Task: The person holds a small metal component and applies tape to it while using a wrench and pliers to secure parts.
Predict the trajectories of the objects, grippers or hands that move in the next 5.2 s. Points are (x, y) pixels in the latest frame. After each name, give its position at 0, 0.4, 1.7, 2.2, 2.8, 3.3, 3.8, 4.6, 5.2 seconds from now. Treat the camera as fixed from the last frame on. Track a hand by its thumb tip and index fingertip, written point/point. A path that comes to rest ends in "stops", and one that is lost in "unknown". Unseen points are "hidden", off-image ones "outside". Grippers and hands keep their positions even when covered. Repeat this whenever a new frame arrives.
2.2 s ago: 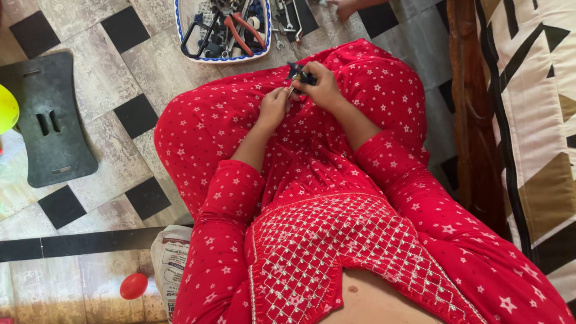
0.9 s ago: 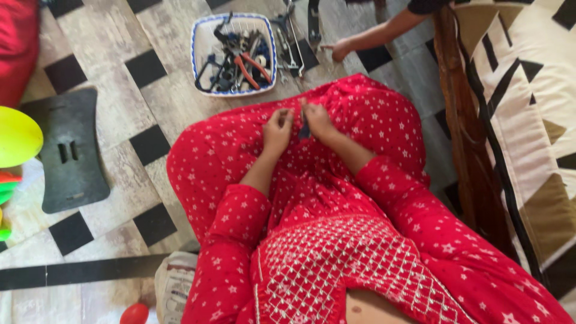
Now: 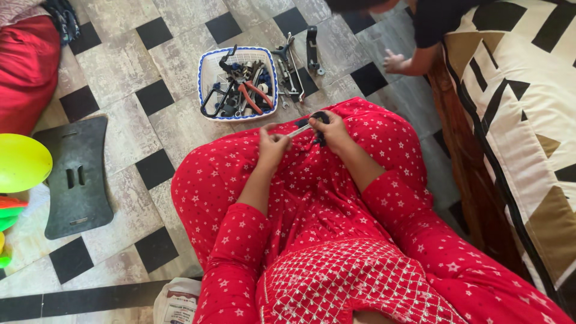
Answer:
small silver wrench: (298, 131) (301, 138) (292, 142) (298, 136) (294, 131) (294, 137) (302, 132) (300, 138) (300, 132)
dark blue cloth rag: (318, 123) (313, 124) (299, 133) (304, 128) (300, 143) (310, 153) (343, 107) (317, 154) (338, 125)
left hand: (287, 137)/(276, 126) (297, 141)/(302, 143) (291, 140)/(296, 146) (293, 140)/(299, 144) (290, 137)/(296, 141) (294, 136)/(291, 134) (294, 133)/(292, 130) (288, 131)/(286, 129) (287, 131)/(289, 134)
right hand: (310, 120)/(313, 120) (302, 129)/(311, 123) (304, 142)/(297, 136) (306, 135)/(304, 126) (300, 134)/(292, 131) (305, 125)/(300, 137) (349, 94)/(340, 90) (316, 137)/(308, 137) (350, 105)/(341, 106)

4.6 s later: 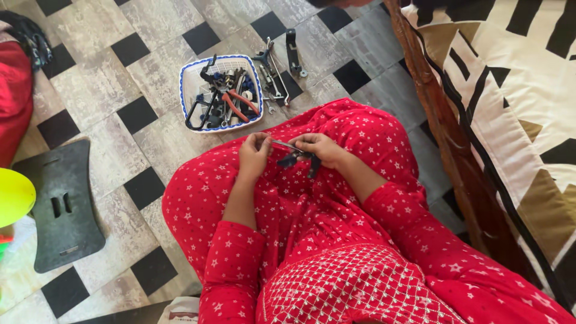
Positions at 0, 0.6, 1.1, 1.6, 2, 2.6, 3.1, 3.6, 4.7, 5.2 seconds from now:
small silver wrench: (283, 144) (282, 138) (288, 139) (290, 143) (290, 144) (290, 147) (291, 149) (296, 148) (300, 141) (295, 146)
dark blue cloth rag: (301, 159) (319, 128) (310, 146) (303, 139) (295, 139) (292, 145) (302, 143) (303, 136) (314, 148) (305, 138)
left hand: (270, 138)/(268, 136) (269, 138)/(272, 141) (275, 141)/(281, 142) (285, 147)/(285, 147) (285, 148)/(286, 148) (287, 154)/(288, 155) (292, 147)/(294, 149) (296, 150)/(294, 153) (292, 144)/(299, 151) (292, 145)/(299, 154)
right hand: (298, 143)/(291, 143) (329, 108)/(321, 109) (305, 138)/(304, 133) (299, 141)/(303, 124) (296, 145)/(293, 120) (294, 148)/(281, 135) (291, 141)/(290, 130) (294, 128)/(304, 137) (305, 123)/(298, 134) (292, 137)/(294, 139)

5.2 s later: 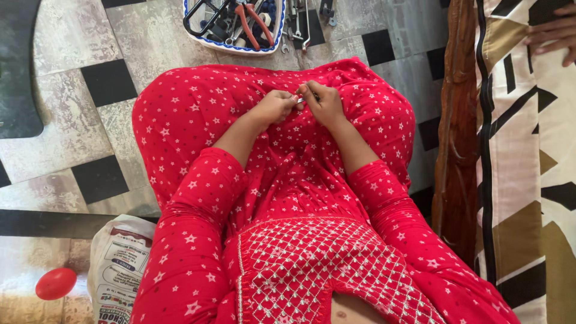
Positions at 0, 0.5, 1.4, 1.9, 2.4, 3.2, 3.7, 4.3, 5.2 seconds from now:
small silver wrench: (299, 99) (307, 95) (306, 92) (297, 101) (302, 100) (296, 82) (287, 98) (261, 77) (276, 81)
dark blue cloth rag: (315, 95) (313, 108) (311, 108) (305, 101) (313, 118) (302, 90) (300, 96) (281, 99) (293, 104)
left hand: (296, 97)/(299, 109) (300, 96)/(301, 107) (298, 95)/(299, 108) (295, 102)/(294, 107) (297, 103)/(295, 109) (289, 89)/(294, 96) (284, 100)/(282, 105) (281, 84)/(273, 90) (292, 92)/(282, 97)
right hand: (303, 88)/(302, 91) (316, 77)/(306, 84) (317, 73)/(306, 74) (297, 89)/(293, 81) (308, 76)/(303, 95) (308, 77)/(310, 73) (293, 94)/(309, 87) (328, 74)/(331, 64) outside

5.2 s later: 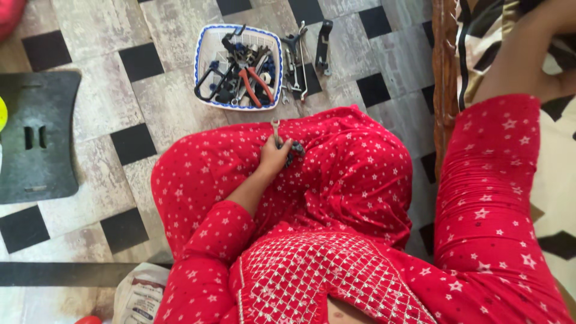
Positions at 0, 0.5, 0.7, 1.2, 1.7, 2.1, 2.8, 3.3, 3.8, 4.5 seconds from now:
small silver wrench: (275, 132) (277, 146) (283, 140) (280, 128) (273, 130) (280, 141) (282, 145) (282, 146) (277, 153) (283, 149)
dark blue cloth rag: (292, 150) (295, 163) (299, 161) (291, 146) (306, 142) (296, 138) (303, 142) (293, 144) (285, 150) (283, 140)
left hand: (290, 141)/(281, 145) (293, 154)/(284, 158) (297, 149)/(288, 154) (284, 135)/(289, 135) (273, 136)/(279, 139) (277, 142)/(278, 155) (279, 145)/(275, 155) stops

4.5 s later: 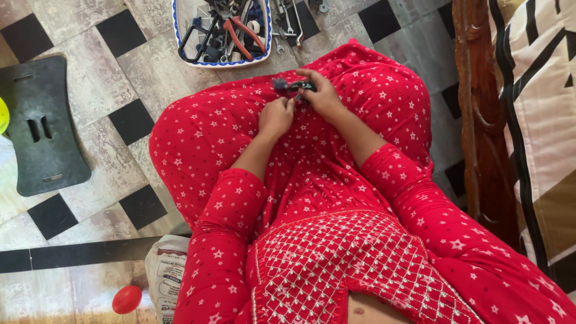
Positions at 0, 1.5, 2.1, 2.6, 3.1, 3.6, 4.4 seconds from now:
small silver wrench: (296, 97) (287, 85) (288, 81) (286, 78) (285, 79) (285, 72) (292, 84)
dark blue cloth rag: (295, 86) (303, 116) (300, 111) (298, 110) (298, 112) (299, 113) (302, 77)
long silver ring wrench: (298, 17) outside outside (347, 14) (313, 17) (313, 26) (313, 26)
left hand: (292, 98)/(290, 108) (284, 94)/(293, 98) (286, 90)/(294, 96) (284, 85)/(291, 91) (285, 87)/(291, 92) (288, 83)/(292, 79) (288, 88)/(293, 88)
right hand: (301, 91)/(299, 72) (330, 17)/(334, 10) outside (343, 47)/(347, 51) (309, 53)/(316, 52) (295, 92)/(290, 73) (300, 76)/(300, 61)

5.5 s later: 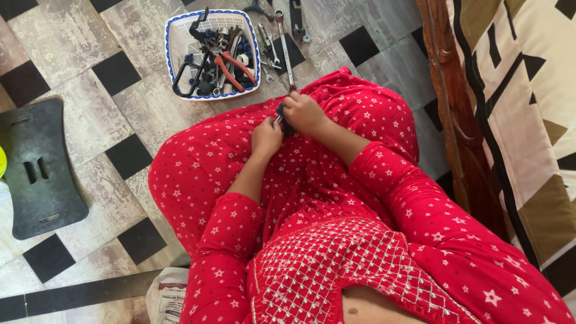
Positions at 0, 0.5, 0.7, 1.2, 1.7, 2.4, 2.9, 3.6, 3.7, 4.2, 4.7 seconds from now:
small silver wrench: (278, 120) (281, 122) (279, 122) (279, 122) (289, 123) (285, 140) (272, 134) (271, 118) (281, 115) (295, 133) (286, 125)
dark blue cloth rag: (285, 121) (289, 115) (285, 115) (286, 120) (306, 113) (290, 122) (292, 154) (297, 131) (304, 122) (304, 127) (310, 118)
left hand: (277, 121)/(276, 124) (279, 123)/(277, 125) (279, 122)/(277, 126) (279, 122)/(277, 125) (281, 127)/(283, 129) (283, 139)/(287, 144) (273, 131)/(269, 127) (250, 115)/(251, 115) (263, 118)/(261, 119) (299, 140)/(293, 141) (283, 129)/(286, 128)
right hand: (287, 115)/(290, 114) (290, 111)/(289, 103) (285, 119)/(284, 106) (289, 116)/(287, 109) (319, 110)/(319, 101) (284, 120)/(280, 121) (275, 125)/(274, 138) (290, 123)/(289, 122) (299, 112)/(298, 113) (297, 124)/(293, 118) (306, 109)/(304, 107)

